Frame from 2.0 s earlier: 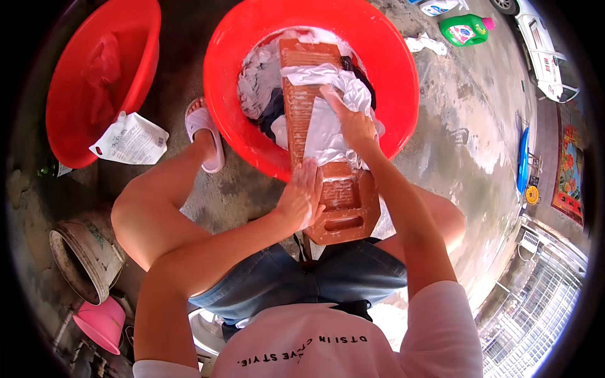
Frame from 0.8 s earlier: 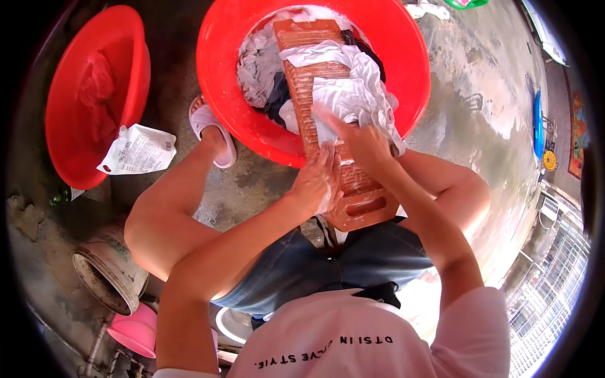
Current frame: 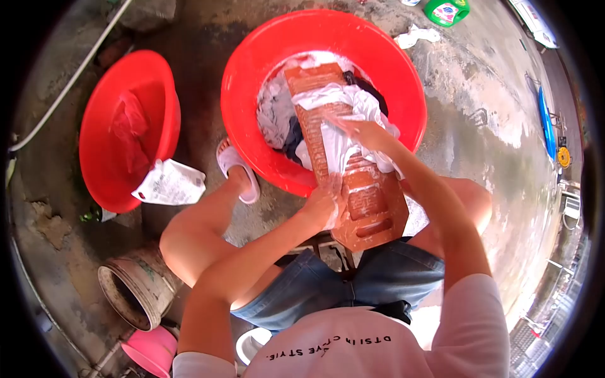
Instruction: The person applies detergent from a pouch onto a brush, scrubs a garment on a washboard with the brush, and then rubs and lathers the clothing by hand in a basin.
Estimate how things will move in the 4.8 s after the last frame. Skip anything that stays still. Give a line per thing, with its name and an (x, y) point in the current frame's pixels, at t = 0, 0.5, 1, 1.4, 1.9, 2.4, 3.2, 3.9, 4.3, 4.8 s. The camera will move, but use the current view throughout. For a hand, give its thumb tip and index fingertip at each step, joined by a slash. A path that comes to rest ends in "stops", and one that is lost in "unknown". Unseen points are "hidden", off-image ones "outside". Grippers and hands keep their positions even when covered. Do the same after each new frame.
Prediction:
white detergent pouch: (171, 184) (171, 184) (173, 182) (139, 157) (301, 178) (387, 172) (413, 177) (439, 184) (468, 189) (433, 185)
pink scrub brush: (342, 125) (360, 111) (350, 107) (335, 125) (361, 160) (369, 165) stops
left hand: (345, 211)/(344, 184) (125, 134)/(124, 123) (157, 195)/(155, 198) (116, 167)/(118, 160) (198, 118)/(248, 99) (322, 80)/(375, 78) (377, 91)/(410, 87) (424, 100)/(452, 100) (471, 119)/(479, 115) (436, 108)/(450, 103)
right hand: (345, 129)/(336, 115) (382, 131)/(377, 116) (373, 127)/(370, 114) (351, 145)/(346, 140) (364, 174)/(357, 177) (369, 181)/(361, 181) (369, 174)/(364, 177) stops

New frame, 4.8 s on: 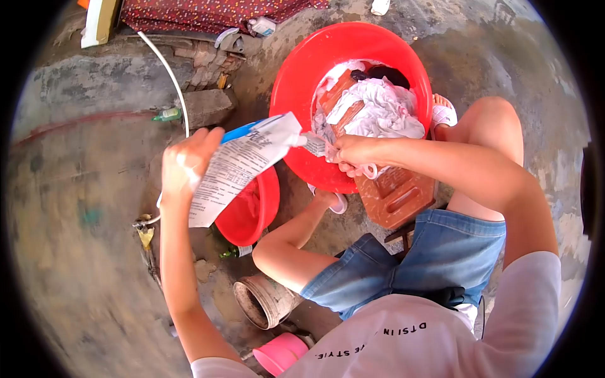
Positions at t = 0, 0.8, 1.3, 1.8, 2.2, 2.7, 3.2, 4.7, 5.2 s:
white detergent pouch: (238, 166) (240, 169) (236, 168) (247, 163) (252, 211) (279, 217) stops
pink scrub brush: (326, 148) (325, 146) (329, 142) (310, 136) (323, 134) (347, 133) (362, 128) (338, 128) (334, 128)
left hand: (208, 148)/(215, 136) (210, 151)/(217, 142) (205, 154)/(210, 142) (216, 167)/(217, 165) (238, 230)/(240, 228) (271, 228)/(276, 234) (237, 207)/(240, 197) (371, 185)/(356, 170) (364, 183)/(356, 169)
right hand: (331, 160)/(333, 163) (332, 156)/(332, 160) (333, 153)/(333, 156) (318, 145)/(317, 150) (334, 142)/(328, 146) (354, 140)/(351, 142) (370, 133)/(363, 120) (346, 134)/(337, 126) (342, 134)/(336, 129)

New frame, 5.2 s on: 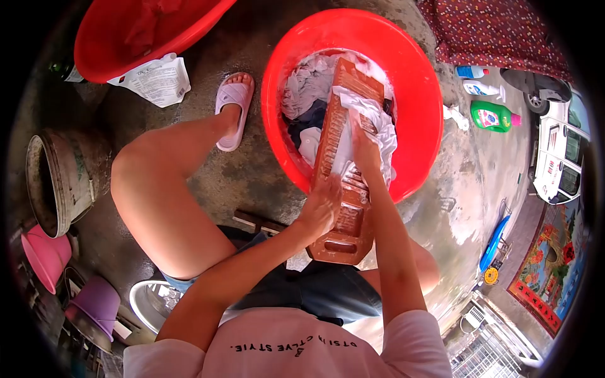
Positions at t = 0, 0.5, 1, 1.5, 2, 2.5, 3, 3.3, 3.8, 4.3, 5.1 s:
pink scrub brush: (356, 126) (368, 130) (391, 202) (391, 196) (372, 137) (376, 151) (361, 168) (363, 123) (365, 114) (389, 123) (352, 166)
white printed garment: (367, 132) (364, 136) (363, 148) (364, 146) (350, 150) (354, 147) (360, 149) (352, 145) (354, 145) (365, 154) (370, 147)
left hand: (332, 205)/(338, 185) (342, 188)/(342, 180) (345, 178)/(345, 175) (361, 192)/(364, 160) (346, 220)/(356, 192) (344, 215)/(352, 191) (344, 215)/(350, 192) (344, 212)/(353, 186) (341, 212)/(350, 190) (342, 194)/(348, 172) (343, 200)/(350, 178)
right hand: (355, 140)/(353, 126) (367, 138)/(369, 123) (396, 216)/(395, 199) (394, 215)/(396, 195) (375, 152)/(372, 133) (380, 164)/(374, 150) (375, 177)/(368, 157) (362, 130)/(363, 117) (361, 124)/(369, 108) (381, 134)/(386, 137) (373, 179)/(363, 157)

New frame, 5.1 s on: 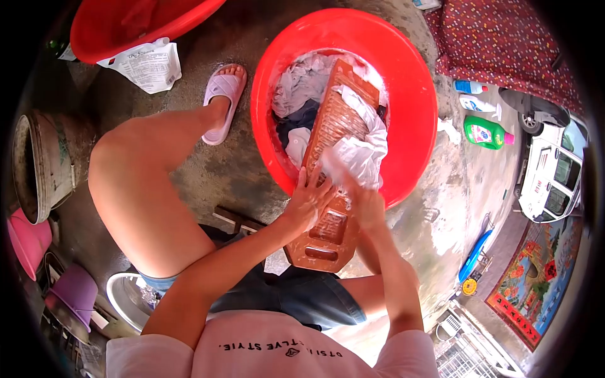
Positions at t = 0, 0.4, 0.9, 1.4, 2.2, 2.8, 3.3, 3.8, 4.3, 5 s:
pink scrub brush: (339, 172) (376, 138) (454, 169) (485, 192) (482, 194) (479, 188) (479, 188) (474, 184) (377, 190) (360, 167)
white printed garment: (360, 153) (357, 156) (366, 161) (366, 161) (366, 161) (366, 161) (366, 161) (366, 161) (373, 157) (357, 159)
left hand: (327, 207)/(337, 184) (323, 207)/(334, 185) (393, 177)/(403, 155) (365, 164)/(370, 144) (360, 162)/(363, 142) (360, 162)/(363, 143) (360, 161)/(362, 142) (344, 159)/(347, 140) (350, 183)/(356, 175) (332, 212)/(343, 201)
right hand: (360, 187)/(352, 164) (378, 149)/(382, 134) (449, 186)/(441, 185) (481, 208)/(475, 204) (478, 207)/(474, 208) (475, 204)/(470, 191) (475, 203)/(470, 193) (466, 200)/(458, 190) (368, 206)/(379, 199) (369, 187)/(366, 162)

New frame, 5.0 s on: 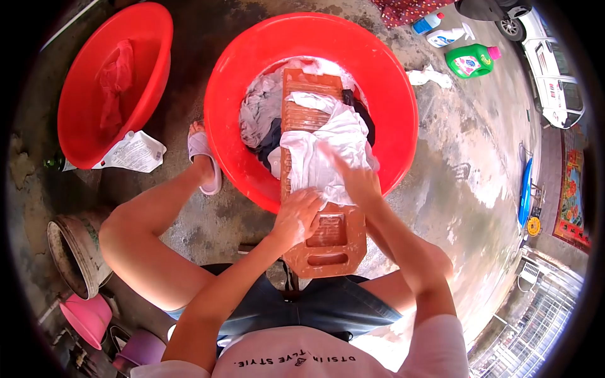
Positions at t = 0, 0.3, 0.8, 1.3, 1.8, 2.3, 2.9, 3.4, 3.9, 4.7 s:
pink scrub brush: (335, 161) (340, 178) (373, 160) (348, 179) (409, 56) (343, 195) (356, 180) (364, 143) (416, 149) (333, 99)
white printed garment: (328, 154) (326, 147) (319, 161) (325, 155) (367, 99) (322, 142) (323, 147) (329, 143) (358, 174) (366, 144)
left hand: (316, 216)/(322, 202) (317, 198)/(323, 190) (265, 191)/(270, 185) (326, 207)/(323, 193) (332, 119)/(345, 89) (317, 228)/(324, 206) (315, 231)/(323, 209) (320, 206)/(323, 199) (393, 139)/(388, 151) (363, 97)/(381, 102)
right hand: (352, 176)/(338, 153) (354, 186)/(338, 165) (370, 160)/(375, 145) (344, 207)/(362, 189) (420, 94)/(424, 75) (363, 204)/(354, 182) (365, 199)/(361, 176) (362, 154)/(364, 167) (407, 192)/(397, 160) (355, 120)/(378, 109)

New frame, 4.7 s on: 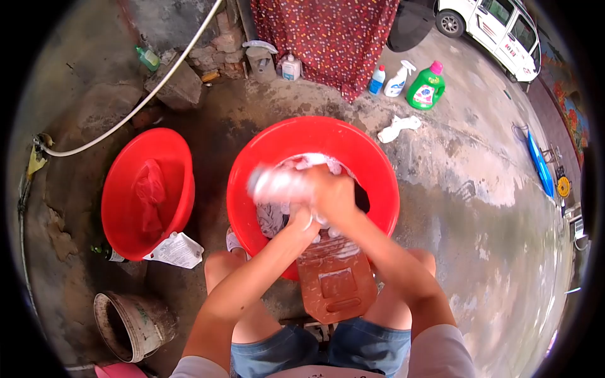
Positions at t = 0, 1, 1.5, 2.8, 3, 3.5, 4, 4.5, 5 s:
pink scrub brush: (284, 185) (308, 165) (274, 246) (349, 149) (346, 155) (363, 148) (278, 223) (322, 146) (394, 129)
white printed garment: (317, 203) (324, 208) (340, 201) (328, 207) (315, 197) (316, 193) (335, 200) (320, 207) (335, 200)
left hand: (308, 177)/(320, 175) (315, 181)/(329, 184) (315, 183)/(326, 191) (331, 198)/(329, 194) (293, 166)/(304, 166) (291, 166)/(297, 161) (307, 175)/(316, 180) (303, 169)/(313, 174) (308, 205)/(308, 196)
right hand: (301, 192)/(309, 180) (308, 193)/(313, 192) (293, 224)/(297, 218) (339, 171)/(334, 175) (347, 177)/(344, 184) (338, 167)/(334, 173) (300, 201)/(307, 198) (323, 168)/(328, 174) (377, 151)/(374, 158)

